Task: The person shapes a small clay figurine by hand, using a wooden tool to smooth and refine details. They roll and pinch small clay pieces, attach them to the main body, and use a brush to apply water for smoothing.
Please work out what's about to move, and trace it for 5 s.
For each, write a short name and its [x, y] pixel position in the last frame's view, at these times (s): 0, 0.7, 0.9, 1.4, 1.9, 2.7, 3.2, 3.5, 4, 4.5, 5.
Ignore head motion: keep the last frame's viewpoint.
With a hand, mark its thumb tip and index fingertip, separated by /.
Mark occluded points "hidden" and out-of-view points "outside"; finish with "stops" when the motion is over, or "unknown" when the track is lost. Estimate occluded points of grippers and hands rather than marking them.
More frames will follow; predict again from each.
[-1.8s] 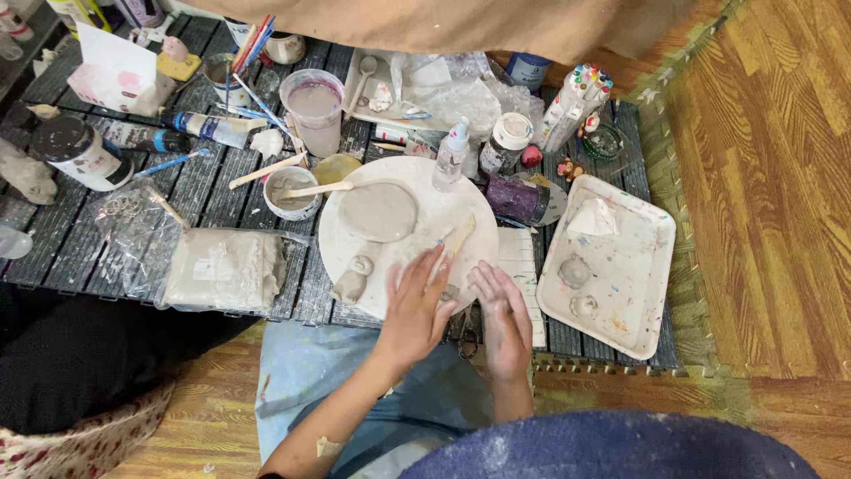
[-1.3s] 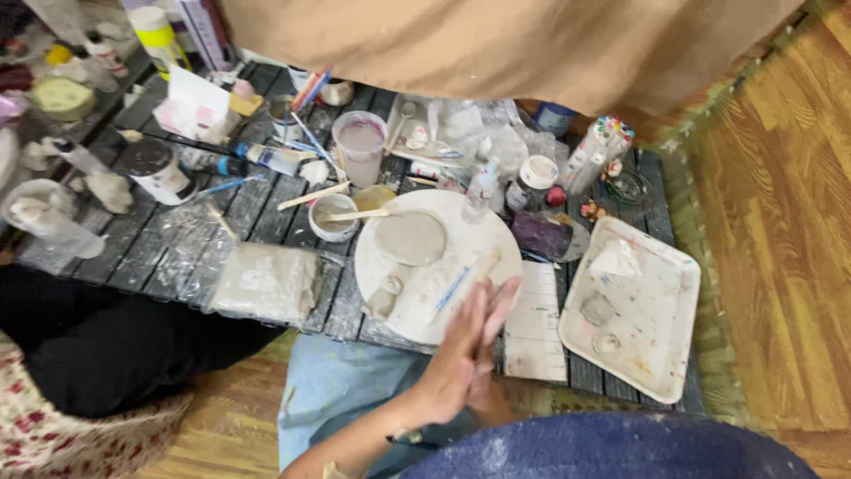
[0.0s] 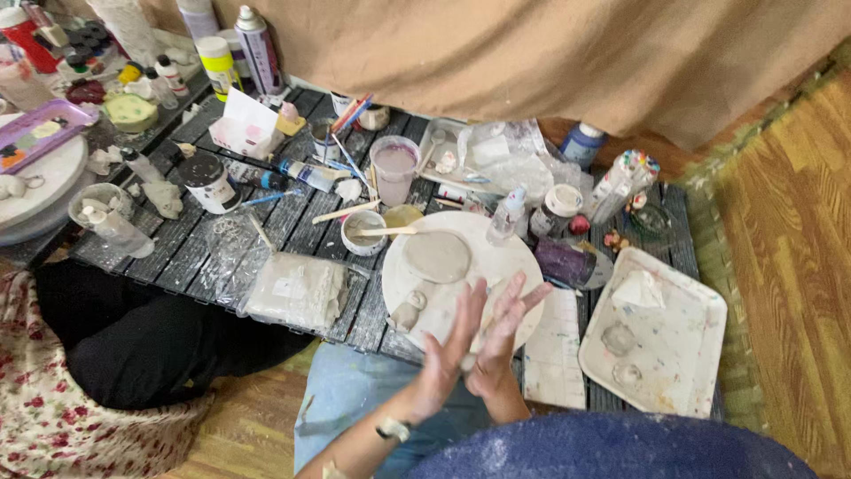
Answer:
small gray clay piece: [468, 361] [481, 367] hidden hidden hidden [517, 405] [493, 382] [478, 367] [450, 341] [442, 345] hidden
left hand: [431, 341]/[471, 283] [452, 349]/[480, 289] [416, 325]/[459, 271] [438, 340]/[471, 289] [462, 339]/[466, 296] [451, 315]/[451, 288] [441, 314]/[453, 302] [442, 316]/[433, 279] [430, 308]/[449, 280] [426, 295]/[457, 281] [427, 346]/[466, 284]
right hand: [480, 386]/[492, 302] [490, 383]/[492, 308] [462, 395]/[465, 319] [486, 387]/[483, 321] [510, 341]/[504, 288] [509, 382]/[525, 370] [520, 332]/[532, 313] [494, 285]/[502, 257] [443, 350]/[448, 332] [465, 348]/[467, 307] [479, 366]/[487, 289]

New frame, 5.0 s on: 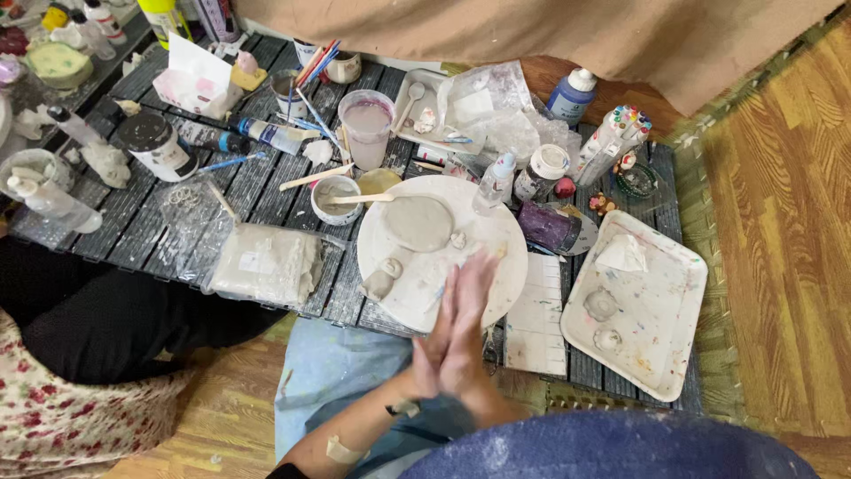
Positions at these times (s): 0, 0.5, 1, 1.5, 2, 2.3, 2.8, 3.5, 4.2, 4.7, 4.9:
small gray clay piece: hidden hidden hidden hidden [442, 339] [436, 327] [448, 313] hidden hidden [436, 302] [434, 294]
left hand: [413, 335]/[454, 264] [375, 339]/[422, 245] [359, 326]/[416, 226] [380, 355]/[431, 254] [372, 347]/[418, 254] [374, 343]/[419, 260] [433, 305]/[406, 250] [420, 302]/[447, 237] [439, 308]/[442, 249] [417, 288]/[419, 251] [430, 306]/[422, 265]
right hand: [469, 354]/[476, 270] [442, 343]/[460, 258] [464, 373]/[471, 272] [474, 342]/[489, 258] [479, 306]/[495, 226] [474, 299]/[485, 231] [520, 274]/[521, 229] [492, 271]/[493, 221] [507, 257]/[510, 213] [435, 314]/[442, 289] [444, 303]/[448, 288]

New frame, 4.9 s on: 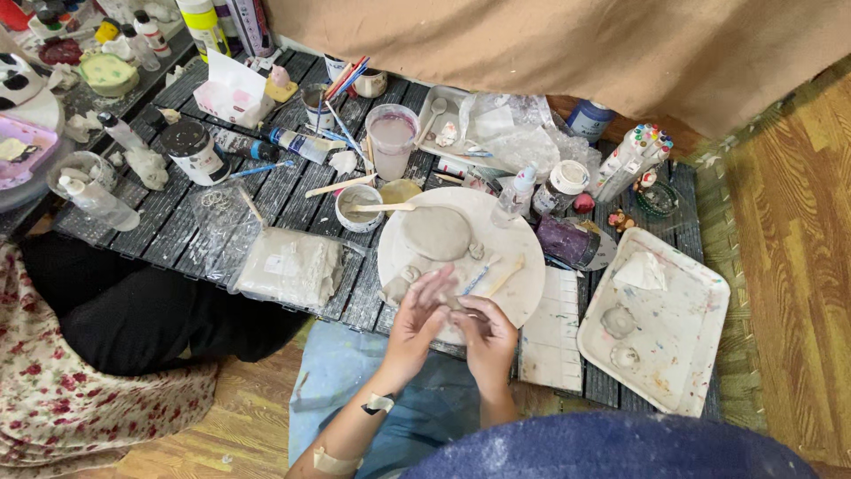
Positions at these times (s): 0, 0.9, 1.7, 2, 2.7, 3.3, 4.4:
small gray clay piece: [448, 305] [426, 304] [427, 312] [435, 317] [447, 318] stops
left hand: [444, 316]/[437, 275] [427, 313]/[413, 273] [435, 325]/[430, 309] [440, 327]/[439, 301] [447, 334]/[442, 302] [452, 325]/[453, 322] [443, 324]/[446, 308]
right hand: [457, 314]/[462, 300] [496, 258]/[495, 256] [482, 279]/[485, 272] [447, 330]/[453, 307] [455, 326]/[461, 316] stops

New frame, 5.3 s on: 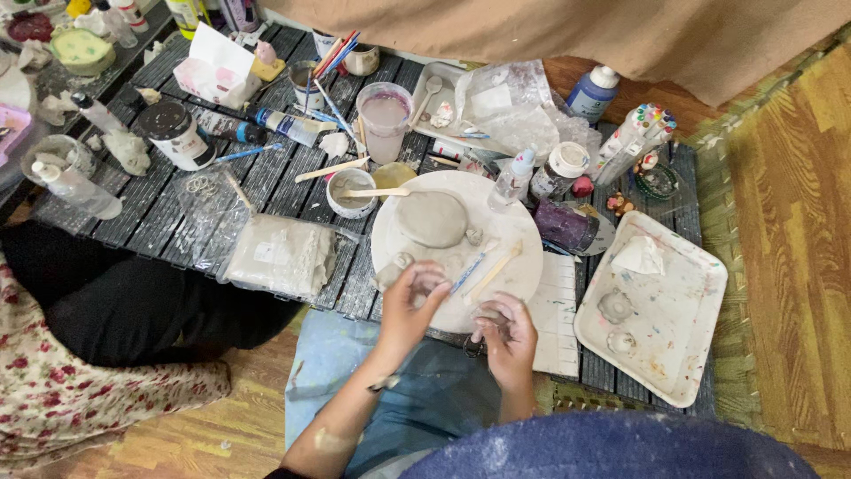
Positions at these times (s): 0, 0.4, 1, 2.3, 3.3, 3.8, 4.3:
small gray clay piece: [491, 319] [525, 300] [508, 313] [452, 318] [451, 316] [449, 318] [441, 313]
left hand: [447, 286]/[441, 271] [476, 244]/[482, 236] [481, 268]/[488, 237] [443, 323]/[446, 308] stops
right hand: [485, 318]/[494, 298] [525, 307]/[526, 289] [517, 297]/[512, 279] [457, 326]/[460, 311] [462, 316]/[458, 308] [460, 318]/[456, 310] [464, 319]/[463, 313]

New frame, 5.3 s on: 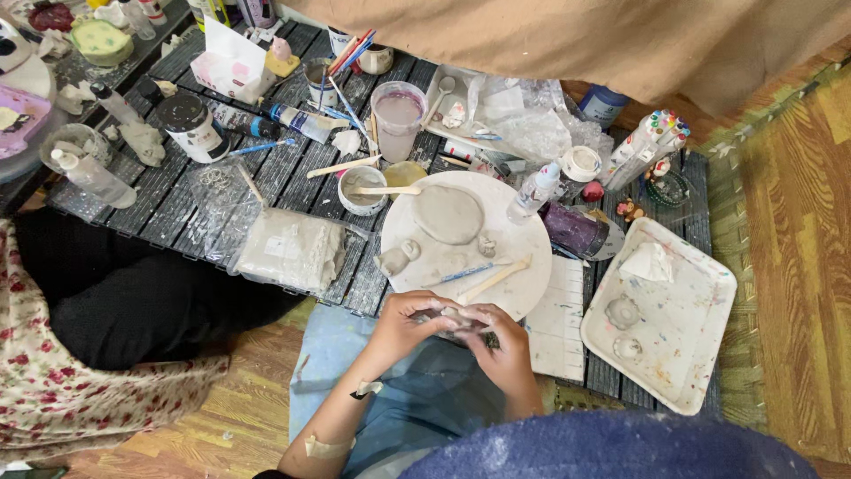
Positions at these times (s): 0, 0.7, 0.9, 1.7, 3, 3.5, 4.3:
small gray clay piece: [453, 315] [470, 322] [466, 323] [458, 314] [448, 303] [463, 302] [470, 303]
gray clay figurine: [398, 258] [398, 258] [398, 258] [398, 258] [420, 286] [440, 293] [448, 294]
left hand: [452, 322]/[455, 308] [460, 325]/[469, 317] [459, 326]/[465, 313] [451, 322]/[458, 309] [430, 307]/[424, 284] [450, 317]/[436, 279] [461, 329]/[441, 279]
right hand: [463, 332]/[469, 312] [469, 333]/[486, 310] [469, 328]/[475, 318] [473, 323]/[471, 311] [449, 310]/[453, 299] [464, 307]/[470, 296] [468, 307]/[475, 299]

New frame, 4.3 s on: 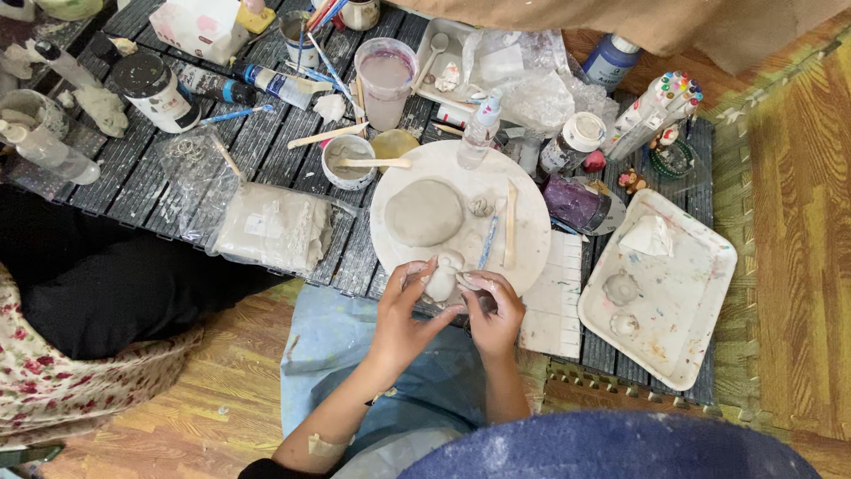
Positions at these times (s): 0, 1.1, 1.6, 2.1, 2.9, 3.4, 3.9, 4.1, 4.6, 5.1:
small gray clay piece: [467, 282] [461, 289] [472, 298] [514, 286] [491, 292] [474, 301] [460, 304] [460, 308] stops
left hand: [457, 312]/[435, 260] [449, 300]/[456, 282] [456, 310]/[458, 293] [475, 236]/[479, 224] [476, 307]/[486, 285] [456, 312]/[468, 293] [454, 318]/[455, 295] [450, 315]/[452, 296] [453, 316]/[456, 303] [452, 318]/[452, 303]
right hand: [465, 287]/[472, 278] [464, 297]/[468, 281] [468, 299]/[468, 289] [511, 288]/[512, 276] [497, 301]/[496, 280] [483, 304]/[475, 293] [468, 311]/[463, 298] stops

